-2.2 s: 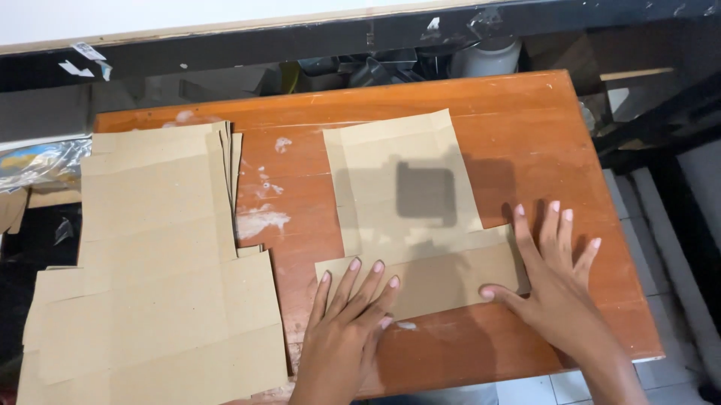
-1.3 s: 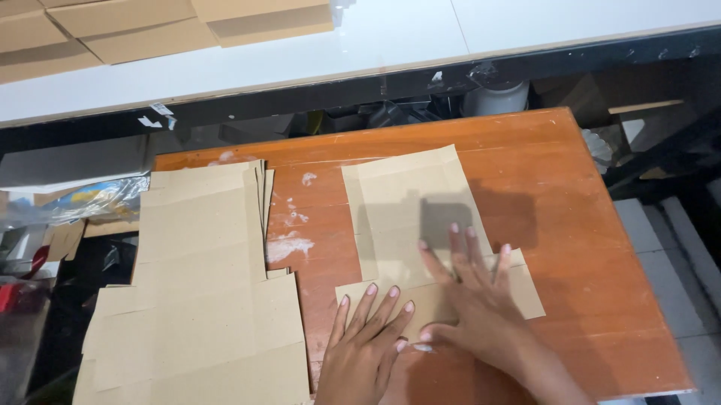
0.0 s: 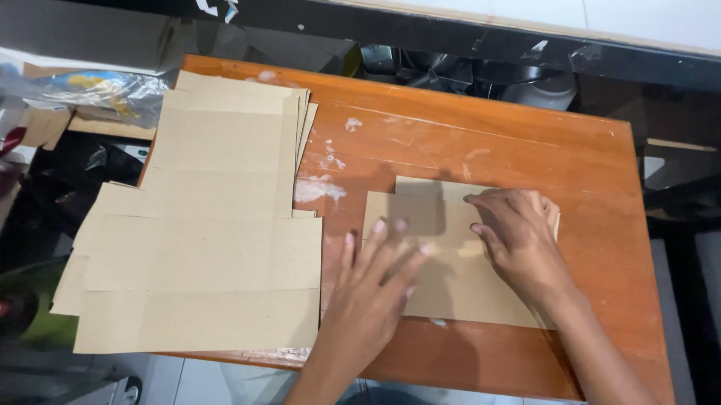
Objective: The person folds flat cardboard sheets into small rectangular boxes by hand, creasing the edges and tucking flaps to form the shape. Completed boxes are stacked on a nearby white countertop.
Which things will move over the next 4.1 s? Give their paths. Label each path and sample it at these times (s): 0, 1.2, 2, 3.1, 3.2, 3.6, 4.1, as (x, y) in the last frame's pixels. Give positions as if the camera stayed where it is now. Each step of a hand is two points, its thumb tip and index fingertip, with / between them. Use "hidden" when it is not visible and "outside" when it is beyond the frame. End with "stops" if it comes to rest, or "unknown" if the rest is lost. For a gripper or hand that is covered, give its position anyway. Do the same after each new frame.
brown cardboard box blank: (460, 261) (464, 266) (468, 275) (462, 265) (462, 263) (464, 269) (469, 284)
left hand: (404, 281)/(416, 245) (406, 298)/(420, 281) (409, 296)/(422, 279) (432, 320)/(446, 272) (432, 319)/(446, 274) (437, 318)/(442, 274) (398, 188)/(409, 156)
right hand: (476, 225)/(473, 201) (522, 282)/(520, 242) (407, 323)/(422, 233) (473, 256)/(480, 200) (472, 254)/(481, 184) (463, 252)/(487, 215) (496, 386)/(477, 351)

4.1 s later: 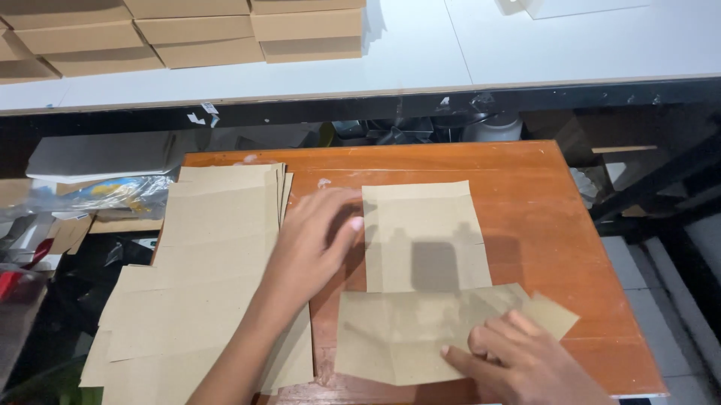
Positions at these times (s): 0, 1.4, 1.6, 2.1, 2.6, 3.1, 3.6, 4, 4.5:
brown cardboard box blank: (434, 295) (436, 276) (443, 277) (443, 277) (434, 287) (432, 310) (432, 312) (440, 313) (457, 312)
left hand: (351, 223)/(357, 198) (397, 220)/(395, 197) (398, 222)/(396, 196) (394, 223)/(395, 193) (419, 341)/(416, 293) (415, 329)/(400, 291) (417, 320)/(402, 275) (421, 320)/(406, 276) (420, 319)/(408, 272)
right hand: (470, 381)/(452, 353) (440, 211)/(437, 199) (433, 221)/(436, 194) (439, 212)/(436, 186) (449, 186)/(455, 196) (449, 307)/(442, 282) (421, 274)/(417, 233) (407, 279)/(410, 229) (489, 248)/(483, 218)

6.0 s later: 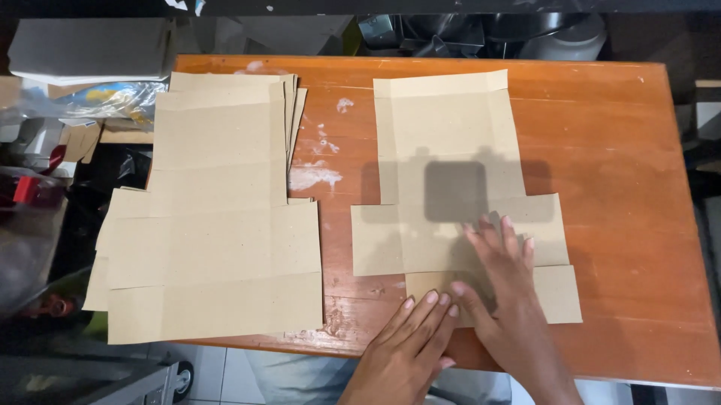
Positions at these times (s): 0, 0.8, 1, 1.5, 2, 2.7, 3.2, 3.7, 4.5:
left hand: (452, 357)/(454, 315) (423, 353)/(419, 325) (423, 361)/(420, 328) (426, 356)/(420, 329) (430, 357)/(421, 331) (396, 289)/(375, 239) (459, 320)/(436, 262) (445, 313)/(431, 268) (446, 313)/(428, 269)
right hand: (458, 282)/(466, 231) (402, 264)/(413, 177) (406, 278)/(401, 198) (398, 301)/(390, 216) (406, 286)/(391, 207) (408, 295)/(398, 202) (441, 228)/(440, 166) (383, 212)/(393, 123) (394, 252)/(384, 154)

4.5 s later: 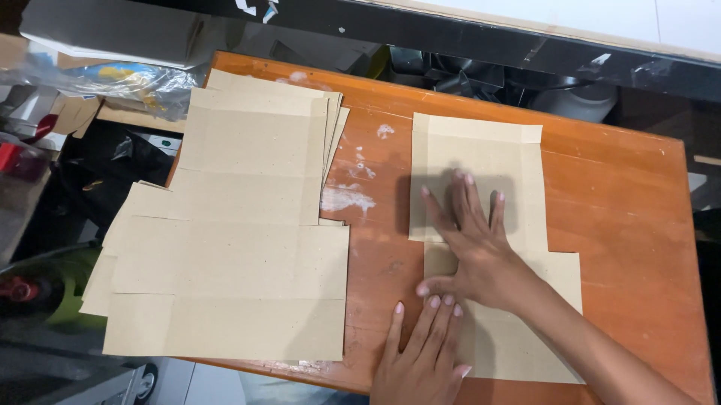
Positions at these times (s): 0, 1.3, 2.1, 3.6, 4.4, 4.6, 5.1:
brown cardboard box blank: (484, 250) (513, 256) (493, 256) (502, 282) (495, 282) (497, 280) (498, 276)
left hand: (472, 358)/(458, 309) (493, 302)/(469, 241) (484, 309)/(458, 250) (480, 294)/(455, 234) (471, 292)/(449, 236) stops
right hand: (418, 285)/(425, 188) (478, 196)/(474, 157) (418, 224)/(435, 143) (473, 186)/(471, 162) (424, 215)/(441, 130) (425, 178)/(461, 110) (432, 205)/(459, 127)

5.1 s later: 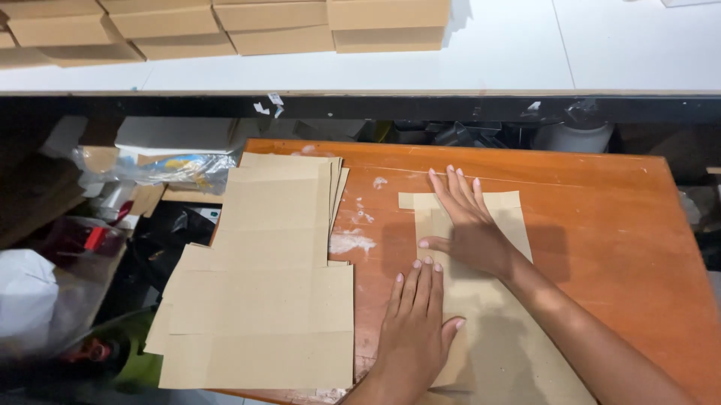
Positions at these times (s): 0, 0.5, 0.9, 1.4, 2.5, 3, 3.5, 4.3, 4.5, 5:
left hand: (463, 318)/(439, 268) (441, 236)/(419, 200) (432, 245)/(428, 213) (430, 248)/(422, 217) (435, 242)/(423, 213) (471, 222)/(470, 193) (472, 220)/(477, 198) stops
right hand: (417, 240)/(429, 173) (450, 202)/(446, 176) (424, 202)/(433, 168) (412, 195)/(421, 166) (511, 212)/(512, 186) (504, 218)/(487, 208) (489, 216)/(488, 196) (473, 226)/(486, 203) (472, 213)/(483, 192) (500, 253)/(518, 216)

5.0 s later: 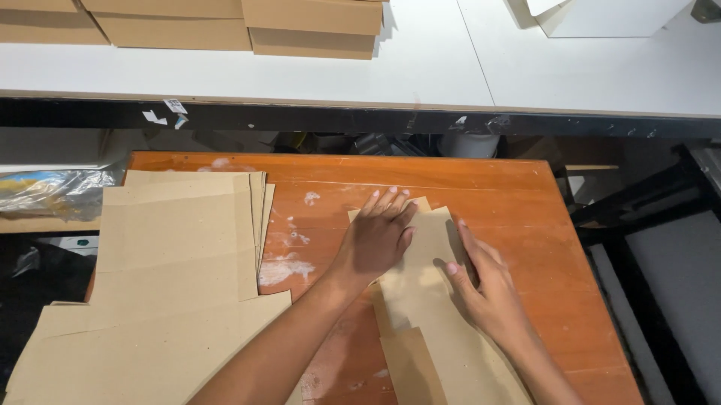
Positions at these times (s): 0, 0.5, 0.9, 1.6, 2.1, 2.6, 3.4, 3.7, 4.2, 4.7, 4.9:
brown cardboard box blank: (434, 313) (430, 313) (428, 311) (432, 315) (431, 314) (418, 311) (420, 313) (423, 315) (423, 314) (421, 320) (415, 322)
left hand: (409, 230)/(414, 204) (408, 230)/(421, 215) (415, 228)/(421, 217) (413, 233)/(421, 219) (429, 247)/(418, 219) (435, 262)/(446, 252) (440, 266)/(428, 272) (437, 268)/(416, 267) (430, 260)/(417, 269) (423, 259)/(435, 255) (458, 301)/(449, 264)
right hand: (450, 263)/(459, 223) (434, 263)/(431, 246) (428, 246)/(427, 220) (433, 254)/(430, 233) (464, 321)/(477, 274) (447, 308)/(442, 296) (442, 303)/(438, 271) (457, 334)/(448, 303) (464, 358)/(459, 317) (485, 385)/(487, 340) (458, 386)/(451, 355)

